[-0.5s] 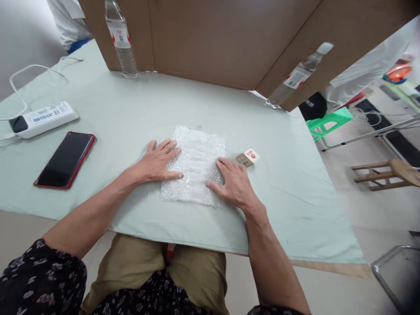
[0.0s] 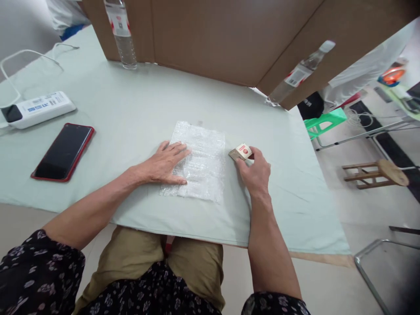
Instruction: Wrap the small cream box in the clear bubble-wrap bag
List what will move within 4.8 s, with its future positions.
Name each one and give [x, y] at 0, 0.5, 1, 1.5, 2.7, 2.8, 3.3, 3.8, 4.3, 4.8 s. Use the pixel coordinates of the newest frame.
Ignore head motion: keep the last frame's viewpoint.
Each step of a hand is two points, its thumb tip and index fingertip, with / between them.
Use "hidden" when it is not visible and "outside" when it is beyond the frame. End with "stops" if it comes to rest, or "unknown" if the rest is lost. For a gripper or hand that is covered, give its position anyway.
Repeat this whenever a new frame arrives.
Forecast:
small cream box with red logo: [241, 154] [199, 165] [199, 165] [199, 165] [198, 172] [198, 173] [198, 174] [196, 175] hidden hidden
left hand: [187, 182]/[190, 152] [186, 186]/[193, 153] [186, 185]/[193, 154] [189, 169]/[192, 156] [195, 167]/[187, 169] [195, 168]/[187, 171] [196, 167]/[188, 172] [194, 165]/[186, 171] [194, 166]/[185, 169] [177, 163]/[175, 160]
right hand: [238, 158]/[247, 148] [200, 174]/[198, 157] [203, 177]/[205, 156] [205, 189]/[203, 194] [210, 167]/[208, 169] [210, 168]/[208, 170] [210, 169]/[208, 172] [207, 170]/[204, 172] [194, 181]/[191, 176] [187, 182]/[186, 172]

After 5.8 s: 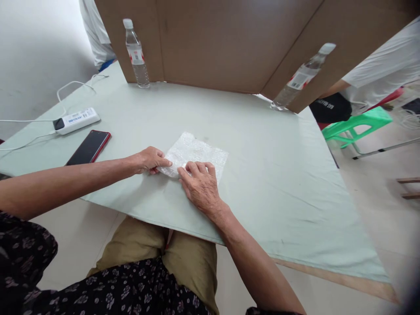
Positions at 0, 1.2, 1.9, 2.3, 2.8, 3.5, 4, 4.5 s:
clear bubble-wrap bag: [194, 157] [204, 158] [202, 166] [200, 164] [198, 165] [193, 158] [194, 161] [197, 163]
left hand: [174, 165]/[163, 164] [185, 170]/[190, 168] [190, 175]/[195, 172] [190, 174]/[194, 173] [190, 175]/[194, 176] [186, 177]/[197, 163] [191, 174]/[199, 164] [192, 173]/[195, 174]
right hand: [183, 176]/[180, 172] [188, 180]/[185, 178] [213, 180]/[228, 169] [204, 172]/[218, 157] [198, 167]/[212, 153] [192, 180]/[196, 157] [204, 168]/[205, 150] [203, 159]/[209, 155]

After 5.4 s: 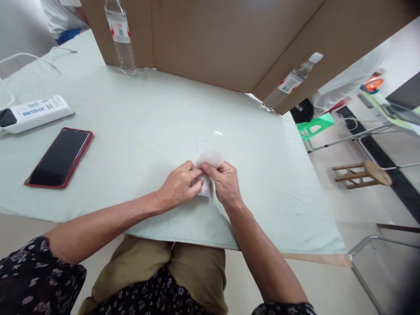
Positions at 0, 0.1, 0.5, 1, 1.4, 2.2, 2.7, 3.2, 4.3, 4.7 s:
clear bubble-wrap bag: [208, 164] [209, 170] [205, 184] [203, 184] [200, 173] [202, 174] [203, 176] [203, 176] [202, 178] [201, 177]
left hand: [200, 180]/[202, 179] [199, 180]/[201, 178] [194, 180]/[199, 171] [195, 184]/[199, 174] [201, 181]/[200, 160] [199, 179]/[196, 174] [199, 180]/[200, 174] [199, 179]/[201, 175] [202, 176]/[195, 172] [201, 182]/[200, 159]
right hand: [202, 163]/[203, 166] [203, 166]/[202, 167] [205, 184]/[200, 180] [203, 185]/[199, 174] [210, 171]/[211, 163] [198, 189]/[200, 170] [200, 190]/[207, 163] [206, 165]/[205, 162] [197, 187]/[202, 157] [202, 177]/[206, 156]

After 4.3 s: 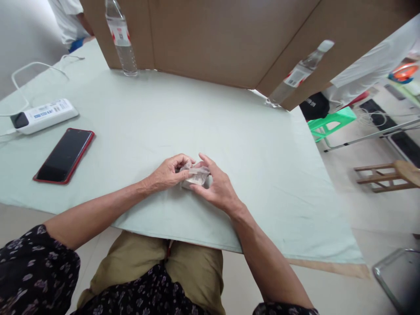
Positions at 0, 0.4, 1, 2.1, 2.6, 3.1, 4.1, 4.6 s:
clear bubble-wrap bag: [196, 175] [195, 175] [194, 176] [187, 175] [190, 174] [189, 174] [187, 173] [190, 173]
left hand: [195, 173]/[190, 170] [194, 179]/[196, 157] [193, 181]/[194, 153] [188, 171]/[192, 159] [189, 173]/[192, 155] [188, 172]/[191, 153] [178, 161]/[183, 148] [182, 184]/[192, 149]
right hand: [191, 185]/[197, 155] [196, 175]/[202, 154] [202, 162]/[201, 154] [191, 174]/[188, 176] [197, 178]/[198, 171] [197, 177]/[194, 171] [186, 185]/[184, 168] [190, 184]/[192, 154]

